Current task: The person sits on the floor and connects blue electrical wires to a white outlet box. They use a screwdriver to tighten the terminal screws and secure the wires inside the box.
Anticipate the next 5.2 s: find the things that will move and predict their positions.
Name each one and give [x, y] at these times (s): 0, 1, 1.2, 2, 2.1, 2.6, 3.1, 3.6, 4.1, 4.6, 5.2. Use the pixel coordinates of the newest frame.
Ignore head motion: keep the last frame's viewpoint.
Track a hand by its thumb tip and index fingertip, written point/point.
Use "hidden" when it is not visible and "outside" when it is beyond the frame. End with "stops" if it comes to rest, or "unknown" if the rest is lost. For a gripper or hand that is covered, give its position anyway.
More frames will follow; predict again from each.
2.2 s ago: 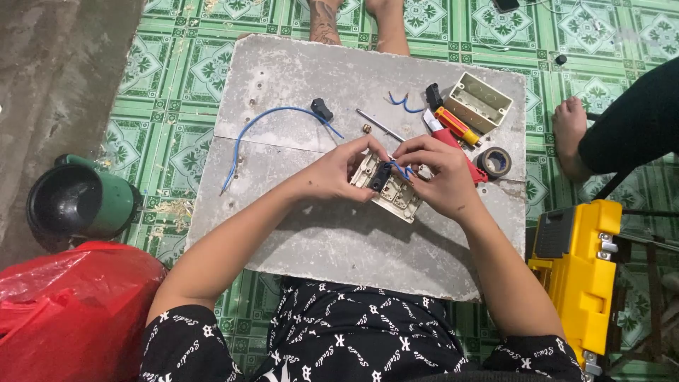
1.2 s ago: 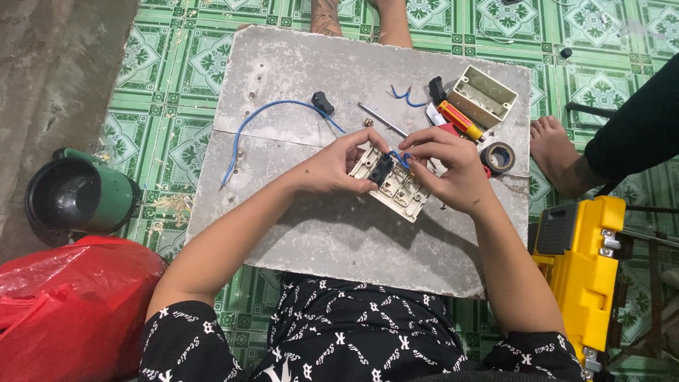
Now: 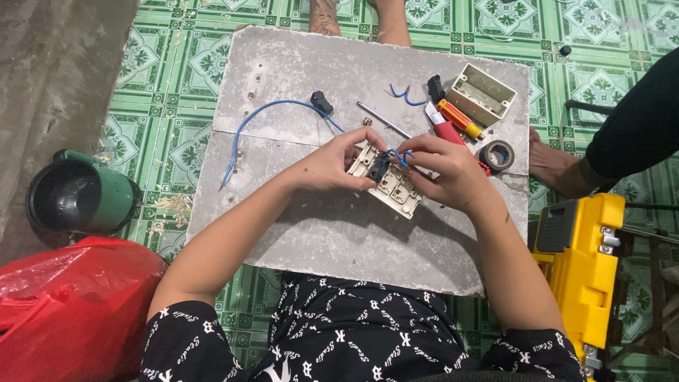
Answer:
white outlet plate with black socket module: [387, 178] [387, 176] [380, 153] [381, 154] stops
short bent blue wire: [400, 157] [397, 153] [379, 124] [382, 126] [381, 126] [384, 130] [383, 128] [383, 128] stops
left hand: [374, 185]/[385, 149] [372, 185]/[382, 144] [363, 169]/[368, 124] [366, 166]/[368, 121] [366, 165]/[370, 121] [366, 165]/[372, 122] [364, 164]/[369, 119] [366, 163]/[371, 118] [367, 165]/[372, 120] stops
right hand: [403, 166]/[405, 168] [416, 149]/[409, 151] [424, 139]/[418, 137] [403, 183]/[396, 160] [403, 185]/[400, 165] [400, 191]/[393, 187] [423, 165]/[425, 154] [409, 197]/[413, 184] [399, 196]/[407, 184] [399, 177]/[404, 169] [411, 163]/[414, 159]

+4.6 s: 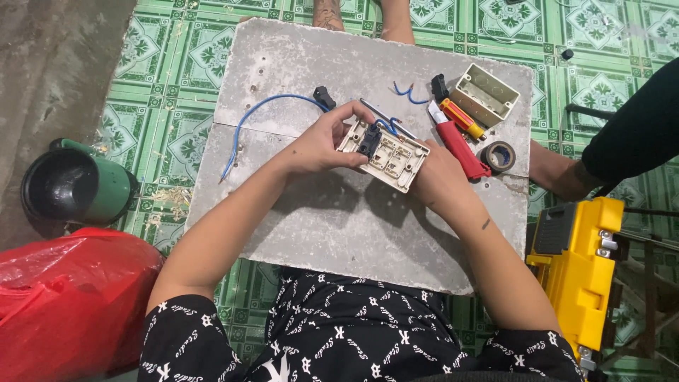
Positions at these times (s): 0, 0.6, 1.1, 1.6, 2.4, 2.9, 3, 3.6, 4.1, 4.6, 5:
white outlet plate with black socket module: [383, 152] [384, 155] [386, 172] stops
short bent blue wire: [389, 126] [389, 130] [398, 152] stops
left hand: [369, 160]/[376, 117] [369, 163]/[376, 121] [373, 179]/[385, 141] [375, 181]/[388, 146] [375, 181]/[385, 144] [371, 176]/[382, 139] [372, 176]/[382, 139] [374, 175]/[387, 139] [373, 177]/[386, 141] stops
right hand: [400, 175]/[405, 167] [412, 162]/[416, 157] [403, 153]/[402, 148] [392, 157]/[395, 155] [394, 153]/[396, 150] [404, 153]/[400, 150] [406, 151]/[401, 149] [400, 157]/[399, 158] [398, 160]/[398, 159] [397, 165]/[400, 163] [404, 156]/[400, 153]

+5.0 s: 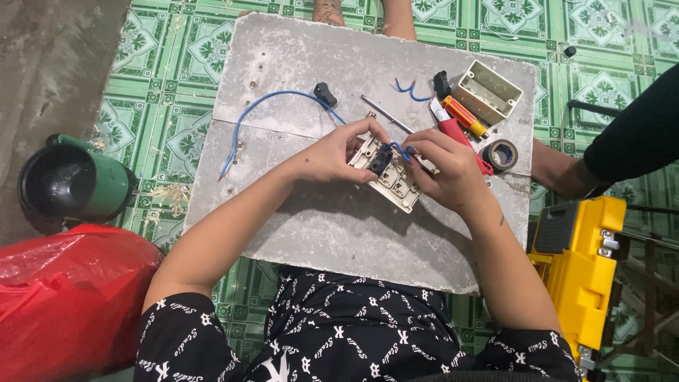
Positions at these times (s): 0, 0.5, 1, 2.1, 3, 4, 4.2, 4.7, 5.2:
white outlet plate with black socket module: [387, 172] [386, 171] [385, 143] [385, 146] [385, 149] [389, 160] [387, 167] stops
short bent blue wire: [402, 152] [401, 150] [387, 116] [388, 119] [391, 124] [396, 137] [399, 147] [401, 154] [401, 154]
left hand: [375, 178]/[386, 142] [375, 178]/[390, 139] [369, 155]/[375, 107] [371, 156]/[377, 109] [371, 157]/[378, 111] [370, 166]/[380, 126] [373, 174]/[386, 136] [376, 179]/[391, 142] [373, 178]/[387, 143]
right hand: [407, 155]/[402, 151] [406, 160]/[405, 158] [424, 150]/[423, 140] [408, 186]/[422, 179] [413, 168]/[419, 157] [426, 132]/[428, 134] [405, 151]/[405, 150] [393, 155]/[397, 154] [393, 154]/[396, 153]

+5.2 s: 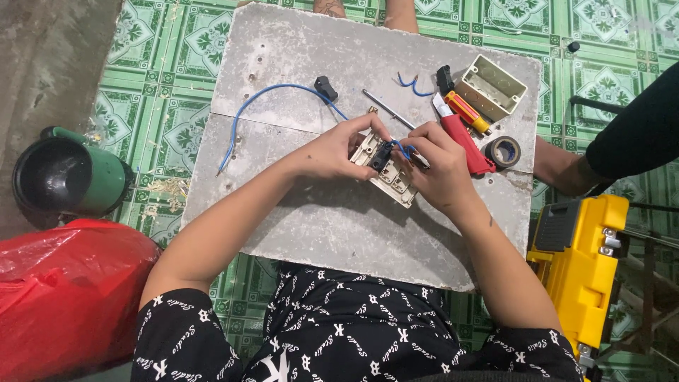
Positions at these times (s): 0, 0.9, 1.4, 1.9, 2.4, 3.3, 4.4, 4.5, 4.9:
white outlet plate with black socket module: [386, 168] [389, 170] [389, 169] [388, 172] [388, 177] [387, 179] [391, 168] [391, 159] [388, 139]
short bent blue wire: [403, 150] [403, 145] [403, 144] [404, 147] [404, 153] [405, 155] [402, 146] [398, 135] [384, 108]
left hand: [375, 174]/[389, 138] [376, 174]/[390, 136] [375, 171]/[388, 133] [376, 172]/[389, 135] [375, 177]/[389, 141] [376, 178]/[391, 142] [371, 175]/[387, 134] [369, 173]/[384, 128] [371, 150]/[376, 100]
right hand: [395, 149]/[399, 148] [410, 152]/[405, 149] [412, 154]/[408, 151] [408, 162]/[408, 162] [406, 167]/[407, 167] [408, 167]/[410, 171] [434, 131]/[433, 132] [450, 124]/[448, 123] [438, 165]/[431, 159]

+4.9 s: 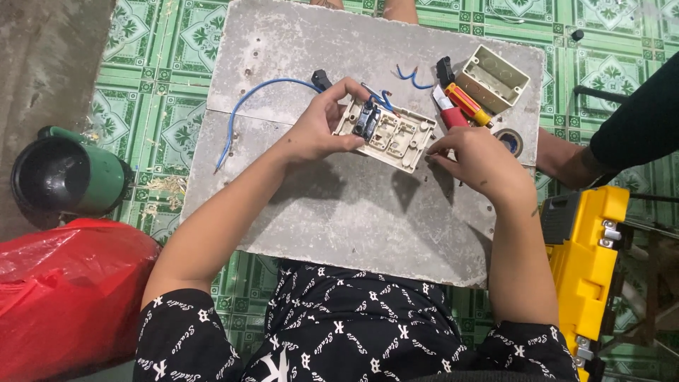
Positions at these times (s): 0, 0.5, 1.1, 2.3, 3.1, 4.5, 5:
white outlet plate with black socket module: [385, 134] [386, 135] [388, 142] [392, 167] stops
short bent blue wire: [381, 102] [384, 105] [389, 113] [403, 145] stops
left hand: [367, 145]/[373, 94] [364, 144]/[373, 96] [365, 151]/[376, 108] [374, 170]/[391, 135] [377, 175]/[392, 138] [377, 173]/[391, 139] [376, 169]/[390, 133]
right hand: [437, 159]/[430, 153] [422, 173]/[422, 168] [431, 150]/[433, 141] [411, 146]/[408, 144] [396, 153]/[405, 156] [400, 152]/[410, 161] [396, 148]/[401, 153]

